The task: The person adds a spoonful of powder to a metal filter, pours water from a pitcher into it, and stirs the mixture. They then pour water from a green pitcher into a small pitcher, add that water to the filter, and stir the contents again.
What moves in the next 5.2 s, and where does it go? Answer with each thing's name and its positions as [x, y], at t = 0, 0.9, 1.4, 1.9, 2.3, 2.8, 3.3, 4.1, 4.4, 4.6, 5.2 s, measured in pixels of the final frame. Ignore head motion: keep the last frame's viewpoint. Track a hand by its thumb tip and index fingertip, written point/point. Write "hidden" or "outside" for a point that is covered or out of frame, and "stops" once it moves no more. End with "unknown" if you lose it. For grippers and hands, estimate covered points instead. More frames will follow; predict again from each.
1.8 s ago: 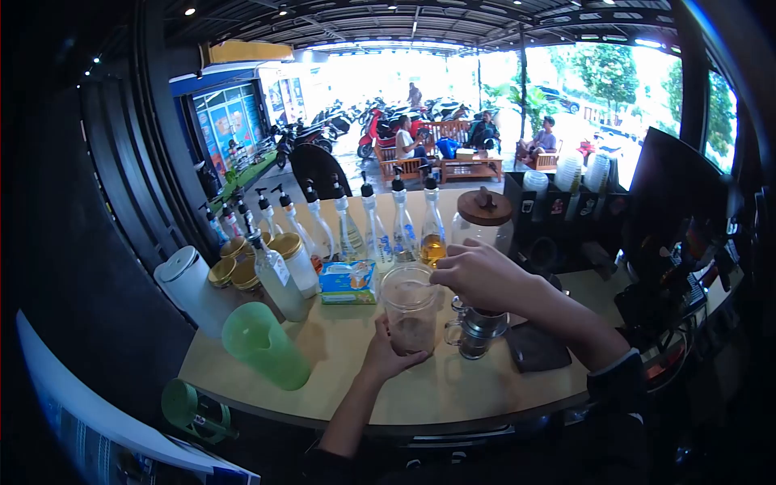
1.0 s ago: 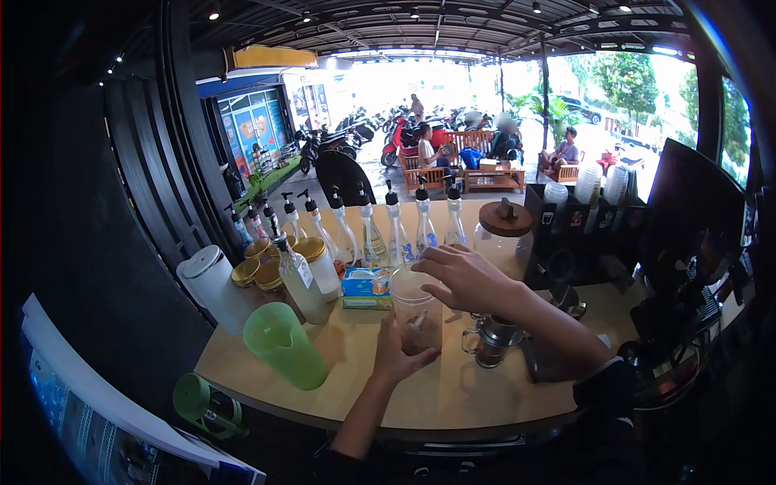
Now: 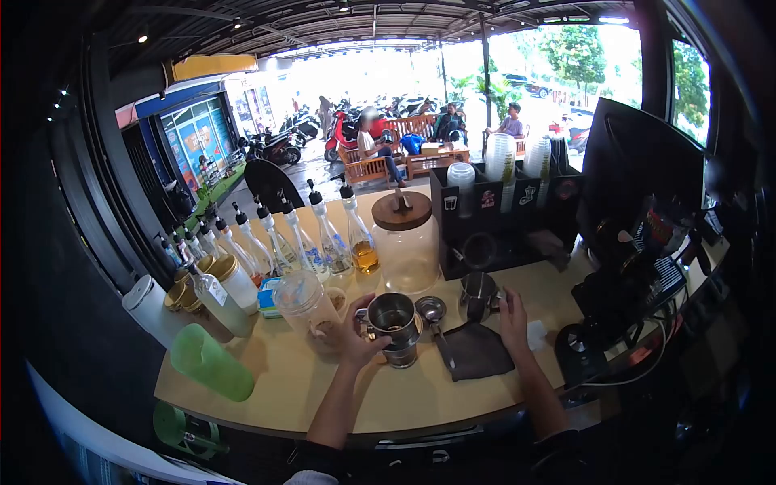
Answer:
small steel pitcher: [478, 295] [481, 300] [455, 287] [403, 290] [390, 288] [373, 294] [369, 295] [361, 297] [366, 292] [366, 294] [437, 301]
left hand: [390, 336]/[367, 291] [395, 342]/[386, 313] stops
right hand: [500, 297]/[502, 287] [503, 298]/[501, 305] [490, 263]/[497, 269] [439, 262]/[454, 258] [418, 266]/[433, 258] [403, 274]/[416, 261] [401, 271]/[413, 258] [396, 270]/[409, 256] [402, 264]/[413, 250] [406, 265]/[416, 251] [471, 265]/[483, 269]

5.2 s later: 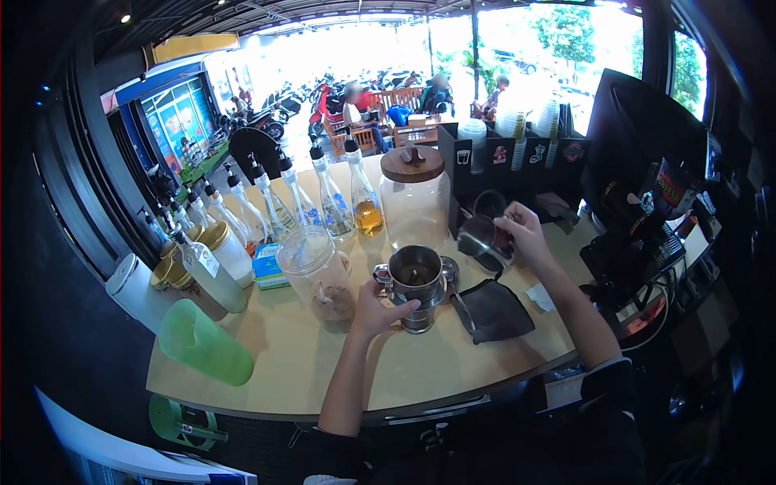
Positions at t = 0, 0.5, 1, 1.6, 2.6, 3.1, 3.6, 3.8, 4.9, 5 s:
metal spoon: [462, 308] [462, 308] [457, 294] [479, 220] [436, 256] [438, 267] [434, 271] [430, 274] [435, 271] [435, 261]
right hand: [493, 218]/[505, 222] [513, 241]/[516, 244] [471, 305]/[463, 301] [501, 218]/[492, 221] [438, 259]/[435, 251] [436, 266]/[437, 258] [435, 272]/[438, 263] [431, 273]/[435, 263] [436, 273]/[438, 265] [438, 270]/[441, 261]

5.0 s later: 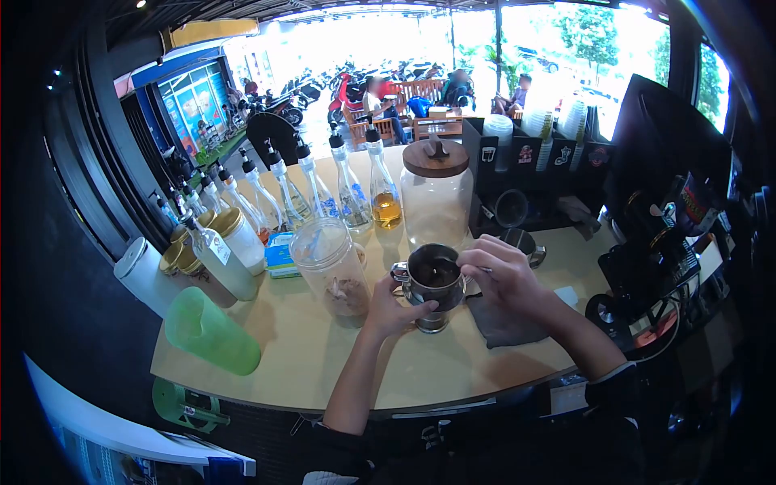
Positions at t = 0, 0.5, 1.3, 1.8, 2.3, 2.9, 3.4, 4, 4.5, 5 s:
metal spoon: [458, 264] [457, 264] [454, 268] [454, 266] [456, 263] [461, 271] [461, 272] [455, 280] [456, 270] [457, 271]

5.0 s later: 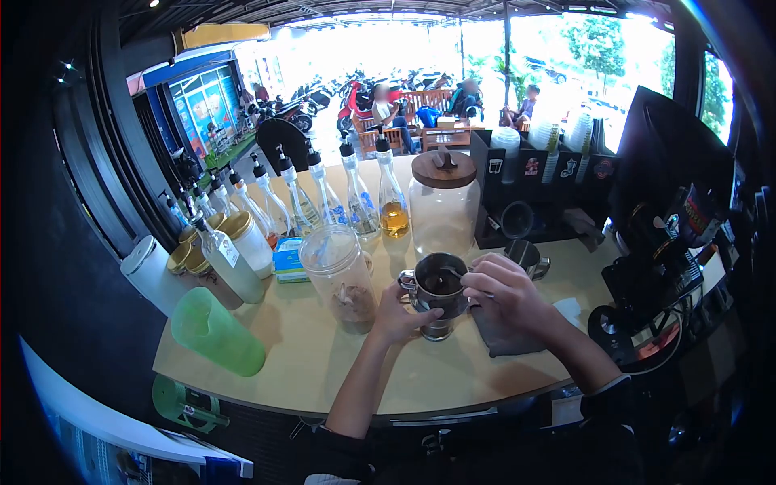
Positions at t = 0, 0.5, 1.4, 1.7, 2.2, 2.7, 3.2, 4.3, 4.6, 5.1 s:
small steel pitcher: [521, 255] [521, 255] [521, 255] [521, 255] [530, 270] [491, 360] [324, 366] [302, 356] stops
metal spoon: [462, 280] [456, 282] [472, 292] stops
green plastic pitcher: [217, 331] [217, 331] [217, 331] [217, 331] [217, 331] [217, 331] [215, 331] [234, 317] stops
left hand: [440, 312]/[427, 280] [440, 311]/[427, 282] [438, 309]/[423, 278] [433, 311]/[408, 253] [413, 357]/[371, 299] [338, 381]/[314, 349] [235, 351]/[195, 332] [245, 345]/[197, 308] stops
right hand: [460, 296]/[467, 286] [452, 301]/[459, 288] [502, 285]/[498, 266] [548, 250]/[548, 240] [550, 264]/[552, 270] [522, 343]/[525, 347] [343, 348]/[350, 356] [322, 343]/[323, 352] stops

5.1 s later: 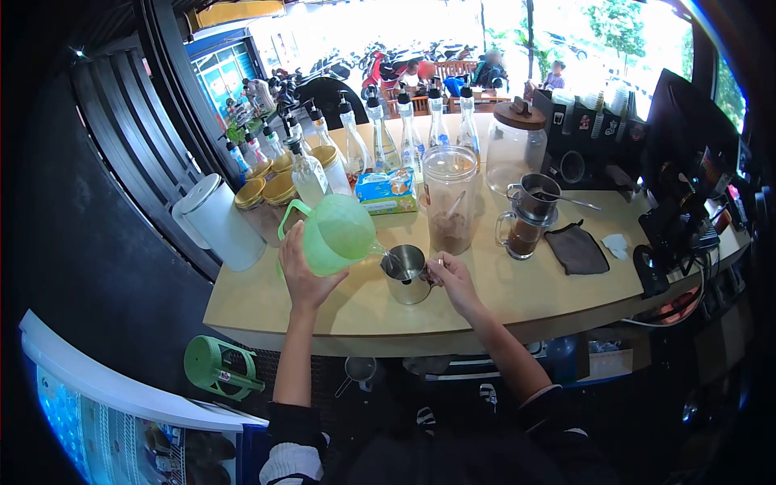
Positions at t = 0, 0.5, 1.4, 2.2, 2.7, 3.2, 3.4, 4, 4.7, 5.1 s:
green plastic pitcher: [336, 235] [334, 232] [328, 225] [327, 223] [326, 223] [328, 225] [330, 226] [334, 224] [342, 229] [337, 232]
left hand: [343, 263]/[304, 221] [340, 260]/[302, 216] [334, 255]/[294, 210] [332, 254]/[291, 208] [332, 254]/[291, 209] [334, 255]/[293, 209] [335, 255]/[294, 210] [337, 253]/[297, 208] [352, 260]/[307, 214] [361, 260]/[307, 221]

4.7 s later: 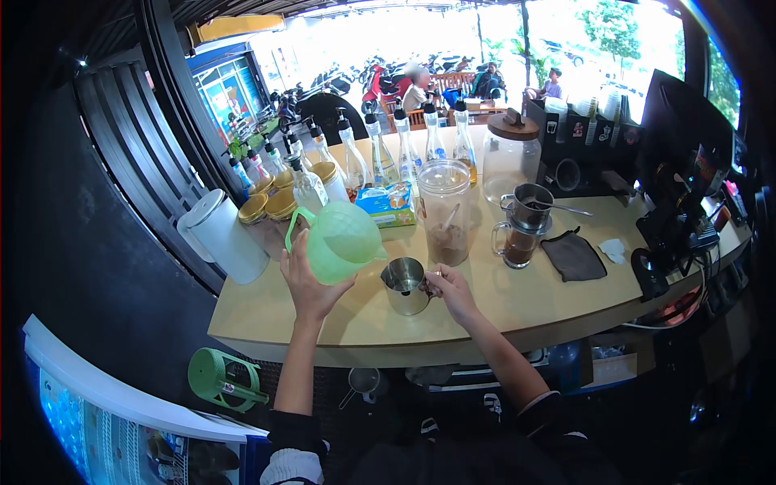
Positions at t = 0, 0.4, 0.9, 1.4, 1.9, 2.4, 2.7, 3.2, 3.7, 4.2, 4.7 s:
small steel pitcher: [406, 286] [406, 286] [405, 286] [405, 286] [428, 288] [547, 276] [593, 252] [601, 198] [577, 173] [567, 165] [565, 164]
green plastic pitcher: [342, 242] [336, 246] [326, 259] stops
left hand: [351, 272]/[308, 229] [360, 272]/[308, 235] [352, 270]/[306, 247] [351, 279]/[301, 258] [328, 298]/[288, 283] [491, 260]/[480, 241] [536, 219]/[505, 179] [523, 228]/[505, 203] [524, 233]/[507, 208] stops
right hand: [428, 268]/[428, 279] [428, 268]/[430, 279] [428, 269]/[429, 278] [430, 270]/[431, 278] [453, 271]/[457, 279] [572, 260]/[575, 265] [611, 240]/[615, 246] [618, 180]/[626, 187] [589, 152]/[596, 155] [573, 146]/[580, 146] [566, 146]/[573, 145]

